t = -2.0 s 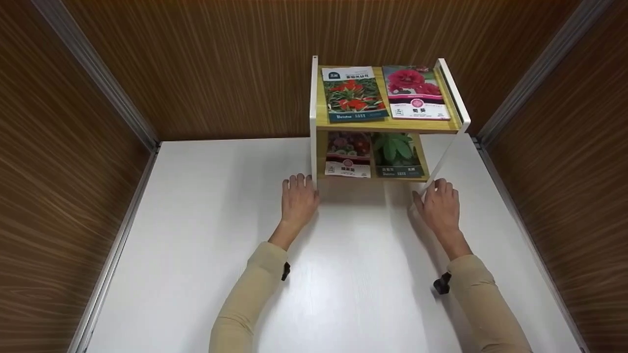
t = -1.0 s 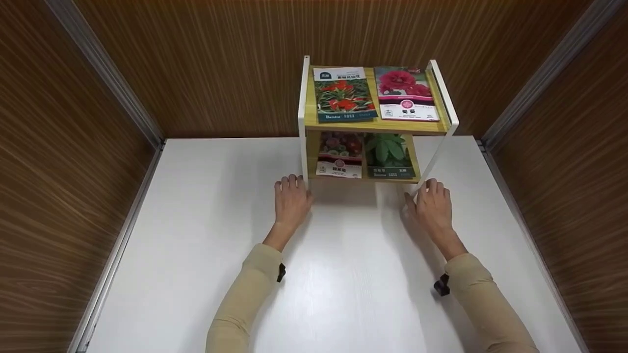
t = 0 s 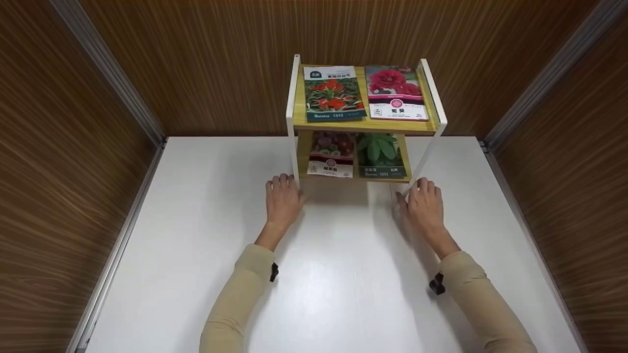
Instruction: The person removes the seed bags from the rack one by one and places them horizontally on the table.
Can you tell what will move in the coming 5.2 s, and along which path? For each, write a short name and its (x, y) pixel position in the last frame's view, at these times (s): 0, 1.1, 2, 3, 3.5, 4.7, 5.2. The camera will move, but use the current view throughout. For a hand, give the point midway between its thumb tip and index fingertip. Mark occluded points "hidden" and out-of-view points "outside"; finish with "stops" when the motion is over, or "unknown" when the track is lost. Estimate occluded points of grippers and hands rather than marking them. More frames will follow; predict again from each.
left hand: (302, 181) (301, 181) (301, 182) (296, 177) (297, 170) (324, 125) (321, 116)
right hand: (411, 188) (412, 189) (412, 190) (417, 186) (418, 185) (377, 132) (368, 112)

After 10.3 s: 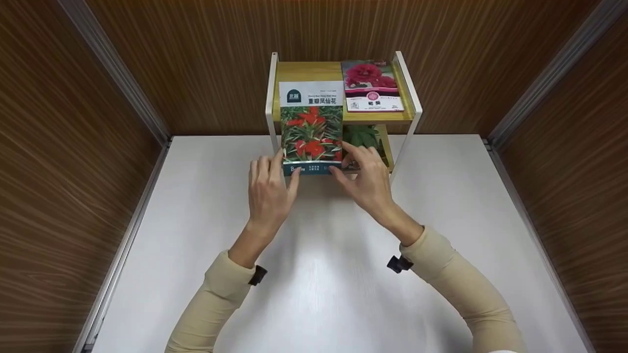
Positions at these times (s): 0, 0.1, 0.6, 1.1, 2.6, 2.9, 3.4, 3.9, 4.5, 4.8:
green seed bag with orange-red flowers: (312, 128) (312, 131) (308, 149) (304, 166) (281, 209) (275, 216) (267, 222) (262, 227) (257, 230) (254, 230)
left hand: (297, 159) (297, 162) (293, 178) (289, 192) (269, 231) (264, 236) (257, 242) (252, 246) (246, 249) (243, 249)
right hand: (341, 154) (341, 156) (335, 173) (330, 190) (305, 226) (300, 232) (291, 237) (287, 241) (281, 244) (279, 245)

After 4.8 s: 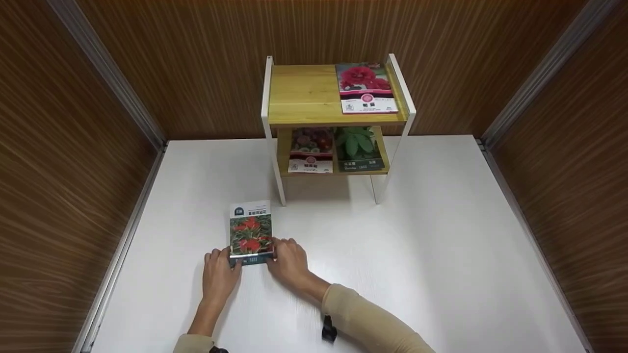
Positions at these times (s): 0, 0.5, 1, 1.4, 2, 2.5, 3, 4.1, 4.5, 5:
green seed bag with orange-red flowers: (251, 233) (250, 233) (247, 234) (244, 233) (243, 233) (242, 234) (236, 232) stops
left hand: (241, 252) (238, 253) (235, 253) (231, 252) (229, 251) (229, 251) (234, 247) (284, 224) (305, 212) (327, 187)
right hand: (277, 248) (272, 250) (270, 250) (267, 251) (264, 250) (266, 250) (276, 245) (317, 220) (334, 211) (350, 192)

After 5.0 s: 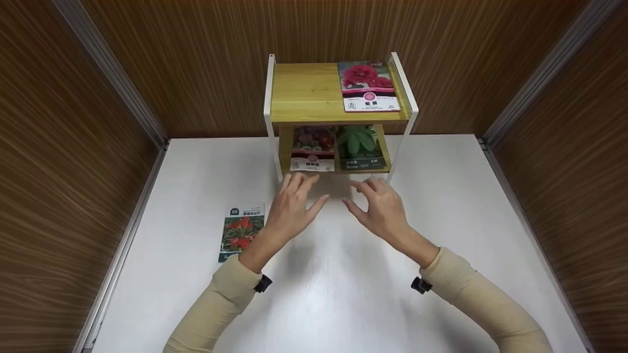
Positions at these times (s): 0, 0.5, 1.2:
left hand: (329, 185) (350, 155) (359, 125)
right hand: (352, 191) (368, 166) (380, 126)

